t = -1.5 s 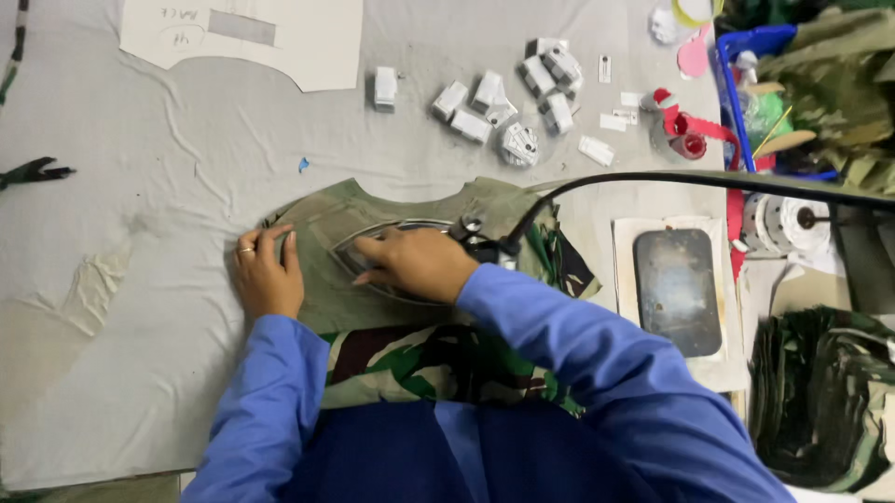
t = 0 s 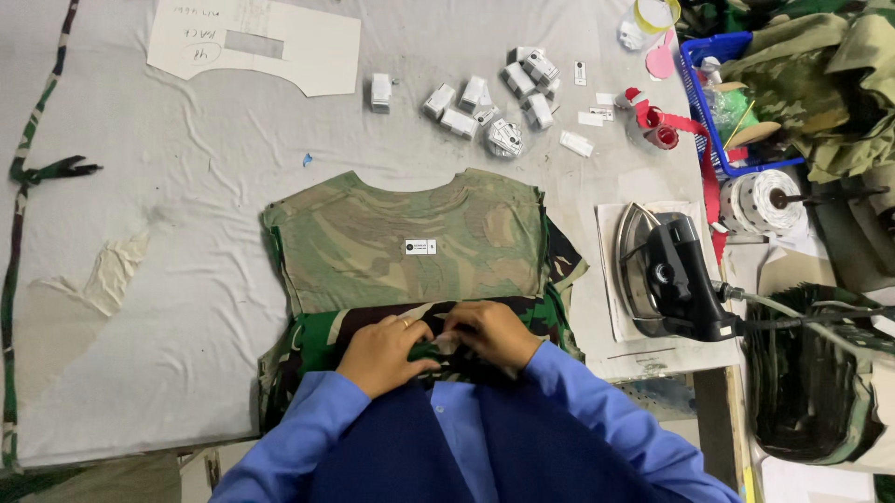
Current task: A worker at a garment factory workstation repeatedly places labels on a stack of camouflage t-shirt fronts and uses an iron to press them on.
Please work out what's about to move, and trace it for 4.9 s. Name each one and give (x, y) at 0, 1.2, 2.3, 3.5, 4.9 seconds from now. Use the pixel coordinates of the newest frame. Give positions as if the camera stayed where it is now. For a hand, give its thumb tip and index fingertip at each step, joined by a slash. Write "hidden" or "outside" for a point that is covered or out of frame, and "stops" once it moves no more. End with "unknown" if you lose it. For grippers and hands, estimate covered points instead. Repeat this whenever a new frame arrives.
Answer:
camouflage t-shirt panel: (420, 335) (415, 244) (409, 238) stops
small white label: hidden hidden (505, 131) (422, 245) (420, 248)
left hand: (434, 365)/(427, 341) (356, 220)/(339, 219) (378, 243)/(357, 207) (407, 258)/(353, 207) (405, 256)/(358, 213)
right hand: (448, 336)/(451, 334) (500, 220)/(509, 218) (504, 137)/(511, 131) (431, 251)/(457, 240) (437, 251)/(466, 235)

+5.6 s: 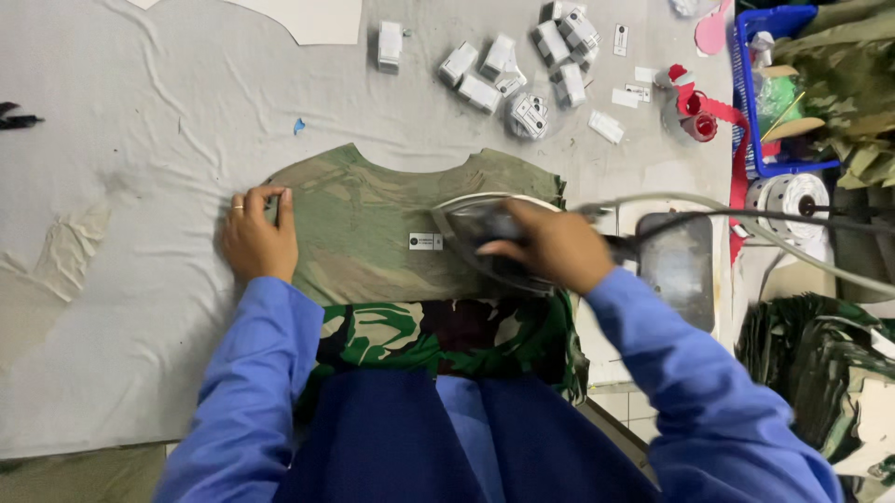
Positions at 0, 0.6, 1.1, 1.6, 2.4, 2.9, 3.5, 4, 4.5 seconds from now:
black steam iron: (515, 245) (655, 272) (687, 283) stops
camouflage t-shirt panel: (436, 333) (436, 333) (432, 347) (443, 351) (439, 337) (420, 243) (422, 235) stops
left hand: (291, 193)/(278, 196) (290, 194)/(277, 198) (423, 305)/(422, 291) (435, 349)/(430, 345) (360, 319)/(370, 332) (343, 210)/(325, 203) (420, 304)/(427, 271) (404, 264)/(393, 220) (403, 262)/(392, 218)
right hand: (491, 254)/(504, 211) (644, 228)/(672, 221) (450, 358)/(454, 337) (460, 346)/(466, 349) (503, 316)/(498, 308) (507, 214)/(517, 202) (500, 205)/(509, 194) (540, 113)/(533, 110) (553, 103)/(553, 91)

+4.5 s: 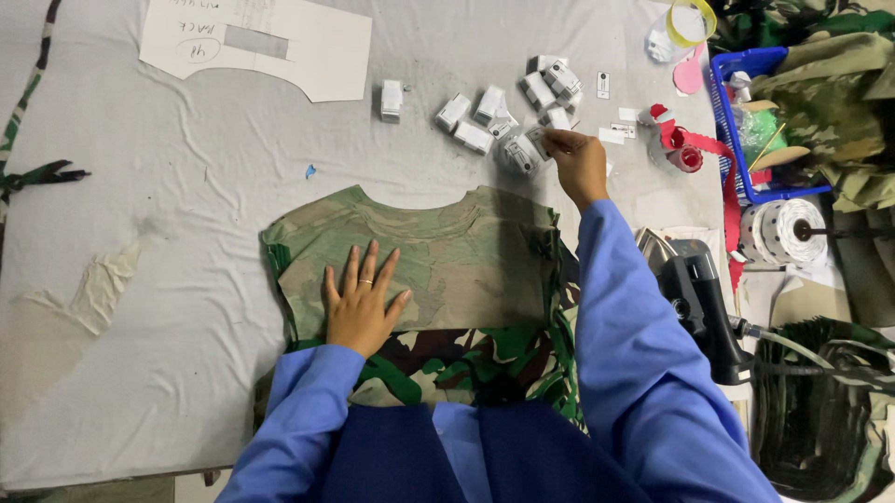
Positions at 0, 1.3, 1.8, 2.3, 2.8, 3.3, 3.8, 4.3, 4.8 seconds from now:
black steam iron: (695, 305) (695, 305) (695, 305) (695, 305) (695, 305) (695, 305) (693, 308) (607, 277) (451, 270)
small white label: (538, 140) (539, 132) (433, 280) (428, 271) stops
left hand: (408, 293)/(397, 252) (407, 295)/(398, 255) (426, 288)/(414, 288) (410, 279)/(360, 236) (413, 282)/(361, 234) (412, 282)/(361, 233) (355, 260)/(329, 226) (316, 248)/(296, 244) (317, 258)/(306, 258)
right hand: (544, 142)/(544, 132) (544, 141)/(546, 122) (444, 280)/(451, 277) (440, 275)/(468, 260) (442, 279)/(468, 262) (442, 278)/(468, 262) (631, 248)/(664, 240) (587, 256)/(602, 230) (407, 282)/(411, 243)

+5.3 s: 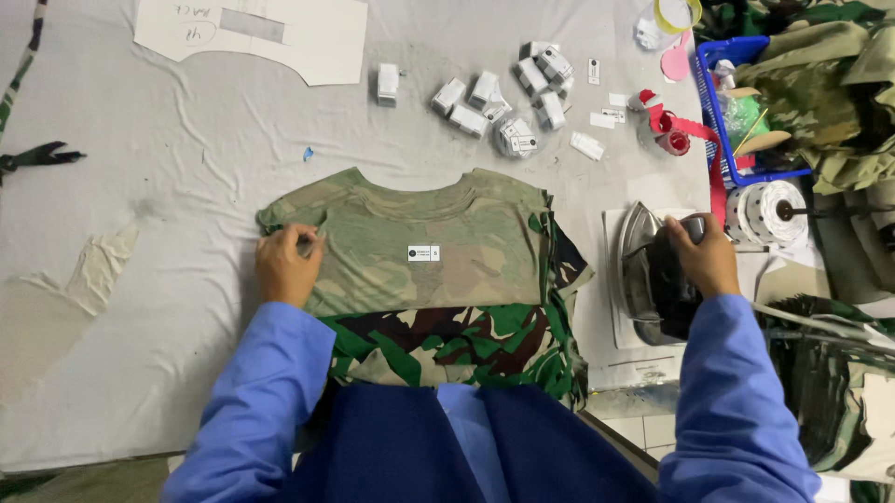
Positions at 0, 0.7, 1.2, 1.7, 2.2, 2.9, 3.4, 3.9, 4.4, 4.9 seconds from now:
camouflage t-shirt panel: (436, 345) (428, 343) (427, 352) (418, 347) (418, 341) (418, 253) (421, 250) (415, 242) stops
small white label: hidden hidden hidden hidden hidden hidden hidden (518, 133) (425, 266) (418, 254)
left hand: (320, 239)/(311, 242) (425, 360)/(420, 344) (431, 372)/(413, 353) (386, 353)/(391, 335) (369, 336)/(376, 330) (342, 222)/(324, 219) (377, 245)/(373, 213) (387, 266)/(372, 224) (424, 270)/(410, 269) (403, 263)/(355, 214)
right hand: (669, 220)/(685, 227) (450, 362)/(453, 358) (445, 363)/(452, 352) (438, 347)/(448, 338) (461, 356)/(465, 341) (499, 233)/(507, 223) (466, 251)/(472, 226) (518, 147)/(525, 135) (436, 264)/(439, 258) (439, 257)/(465, 237)

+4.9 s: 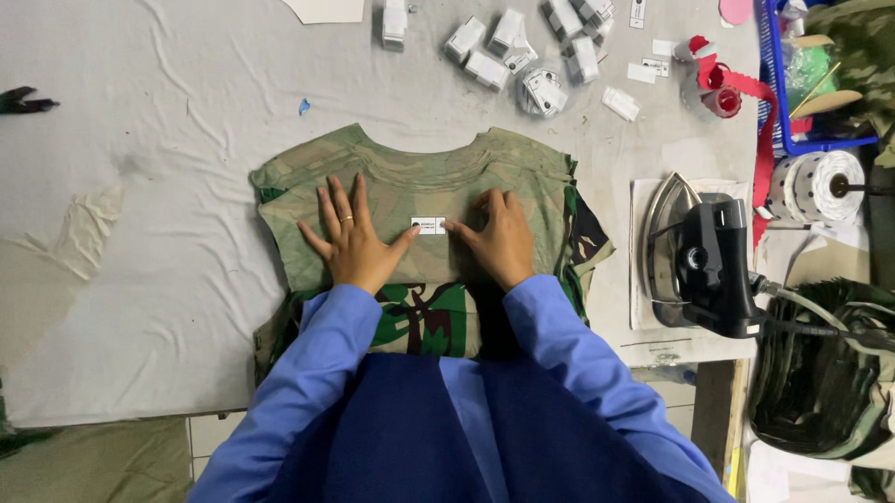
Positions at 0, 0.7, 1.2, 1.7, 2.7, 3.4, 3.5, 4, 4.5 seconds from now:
black steam iron: (699, 258) (699, 258) (685, 249) (436, 224) (697, 262) stops
camouflage t-shirt panel: (441, 319) (441, 319) (441, 319) (441, 319) (442, 327) (428, 225) (429, 223) (430, 216) (425, 215)
left hand: (412, 235)/(360, 180) (419, 231)/(362, 178) (312, 188)/(294, 173) (297, 187)/(269, 172) (454, 329)/(443, 314) (343, 194)/(324, 187) (345, 192)/(329, 184) (432, 280)/(447, 258) (400, 228)/(388, 185)
right hand: (450, 229)/(480, 209) (451, 227)/(481, 213) (671, 207)/(703, 208) (405, 238)/(412, 200) (469, 309)/(466, 305) (518, 200)/(540, 192) (533, 197)/(540, 192) (465, 245)/(464, 198) (552, 94)/(553, 94)

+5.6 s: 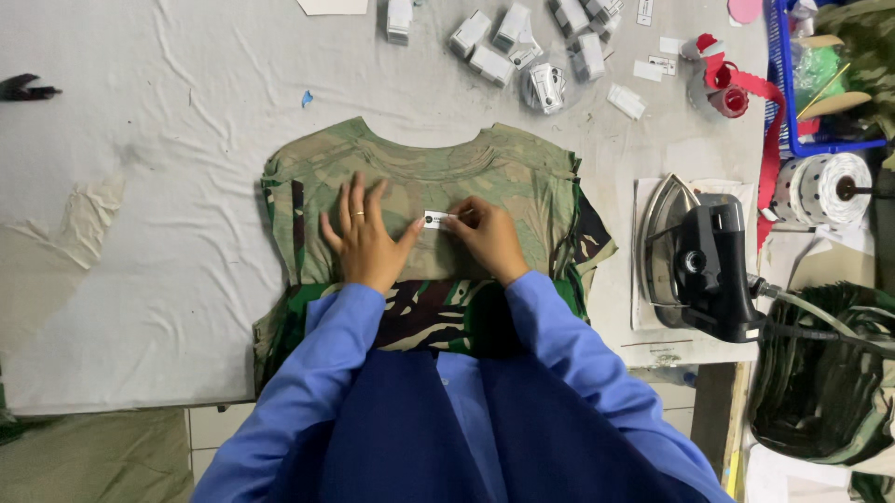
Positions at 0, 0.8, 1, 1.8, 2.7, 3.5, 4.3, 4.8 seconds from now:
black steam iron: (699, 263) (699, 263) (699, 263) (562, 219) (690, 256) (706, 263) stops
camouflage t-shirt panel: (441, 314) (441, 314) (441, 314) (441, 314) (441, 314) (424, 261) (425, 216) (425, 214)
left hand: (418, 225)/(384, 187) (418, 226)/(365, 175) (419, 226)/(369, 175) (299, 180)/(287, 160) (303, 196)/(287, 174) (338, 258)/(340, 247) (372, 201)/(363, 169) (357, 189)/(319, 148)
right hand: (445, 221)/(453, 215) (447, 226)/(481, 212) (447, 225)/(480, 212) (540, 210)/(558, 170) (697, 207)/(741, 195) (510, 282)/(506, 248) (483, 216)/(504, 180) (542, 89)/(556, 66)

